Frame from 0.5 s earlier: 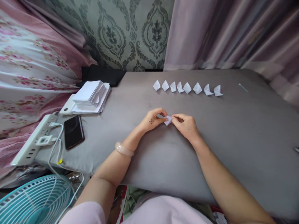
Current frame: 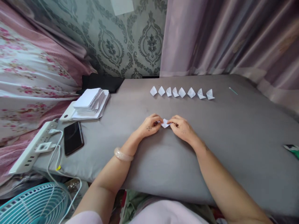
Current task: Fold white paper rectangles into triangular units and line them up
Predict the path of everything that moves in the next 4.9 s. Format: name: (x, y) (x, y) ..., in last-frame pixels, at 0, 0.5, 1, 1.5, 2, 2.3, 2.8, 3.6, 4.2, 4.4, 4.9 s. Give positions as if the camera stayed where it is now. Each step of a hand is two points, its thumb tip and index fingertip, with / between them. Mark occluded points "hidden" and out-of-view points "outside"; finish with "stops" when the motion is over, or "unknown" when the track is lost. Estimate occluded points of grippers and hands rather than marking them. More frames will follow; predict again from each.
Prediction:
folded white paper triangular unit: (165, 123) (164, 121) (165, 120) (164, 122) (161, 123) (160, 122) (163, 117) (161, 120) stops
left hand: (161, 125)/(164, 124) (162, 124)/(162, 123) (164, 122)/(161, 120) (163, 120)/(160, 117) (160, 119)/(158, 114) (159, 118)/(158, 114) (164, 116)/(162, 120) (160, 118)/(158, 122) (160, 117)/(157, 123) stops
right hand: (173, 123)/(166, 124) (167, 127)/(167, 124) (167, 123)/(166, 122) (165, 125)/(166, 126) (162, 125)/(166, 128) (162, 126)/(164, 123) (164, 120)/(164, 122) (162, 121)/(160, 127) (164, 121)/(161, 128) (163, 124)/(161, 129) (160, 124)/(160, 128)

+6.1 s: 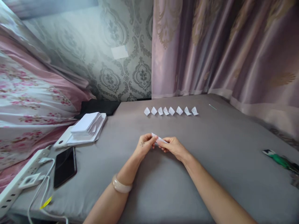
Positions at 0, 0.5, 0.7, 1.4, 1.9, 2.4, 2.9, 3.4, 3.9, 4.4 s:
left hand: (159, 137)/(158, 142) (159, 137)/(158, 138) (156, 133)/(155, 132) (155, 135)/(155, 133) (157, 138)/(156, 135) (157, 138)/(155, 136) (157, 138)/(157, 136) (158, 138)/(157, 135) (154, 137)/(156, 138) (156, 143)/(160, 141)
right hand: (156, 142)/(158, 146) (157, 140)/(157, 145) (159, 140)/(156, 142) (158, 140)/(156, 144) (159, 141)/(157, 144) (160, 142)/(157, 139) (159, 138)/(157, 139) (158, 139)/(156, 141) stops

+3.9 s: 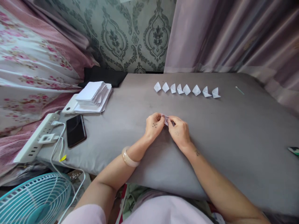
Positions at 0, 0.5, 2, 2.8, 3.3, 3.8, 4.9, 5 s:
folded white paper triangular unit: (166, 120) (168, 123) (170, 116) (167, 119) (166, 121) (165, 122) (160, 118) (159, 117)
left hand: (165, 116)/(166, 118) (166, 123)/(171, 121) (164, 115)/(166, 114) (161, 119)/(164, 117) (162, 119)/(164, 119) (161, 119)/(163, 120) (156, 115)/(158, 114) unknown
right hand: (170, 121)/(166, 119) (171, 122)/(167, 121) (174, 116)/(172, 115) (172, 121)/(169, 123) (173, 122)/(168, 124) (172, 123)/(168, 123) (164, 126)/(161, 123) (163, 128)/(160, 124)

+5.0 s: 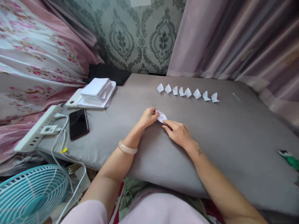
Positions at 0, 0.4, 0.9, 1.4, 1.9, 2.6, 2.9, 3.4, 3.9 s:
folded white paper triangular unit: (162, 116) (161, 116) (153, 111) (152, 89) stops
right hand: (165, 126)/(162, 123) (164, 125)/(161, 124) (155, 118)/(153, 120) (152, 95)/(150, 97) (153, 93)/(152, 94) (150, 98)/(150, 97) (152, 110)/(152, 110) (160, 127)/(157, 124) (162, 128)/(158, 125)

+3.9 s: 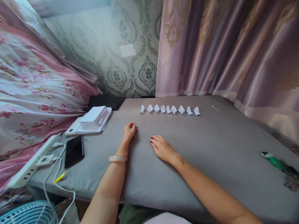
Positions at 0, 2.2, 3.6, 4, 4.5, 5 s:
white rectangular paper sheet: (93, 114) (96, 111) hidden (97, 109) (143, 116) (156, 136)
left hand: (135, 124)/(136, 125) (98, 115)/(91, 117) unknown
right hand: (152, 144)/(149, 141) (152, 142)/(150, 140) (153, 143)/(150, 140) (152, 142)/(150, 140) (158, 132)/(155, 132) (162, 134)/(161, 130)

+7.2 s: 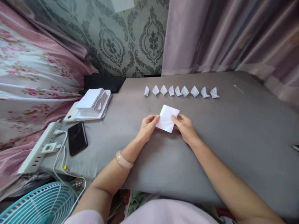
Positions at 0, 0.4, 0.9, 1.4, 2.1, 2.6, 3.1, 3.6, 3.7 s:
left hand: (161, 116)/(161, 119) (158, 122)/(162, 119) (160, 125)/(163, 124) (160, 127)/(162, 127) (162, 122)/(161, 123) (162, 118)/(160, 123) stops
right hand: (172, 115)/(173, 115) (171, 118)/(172, 116) (173, 119)/(174, 114) (177, 127)/(167, 125) (171, 120)/(171, 124) stops

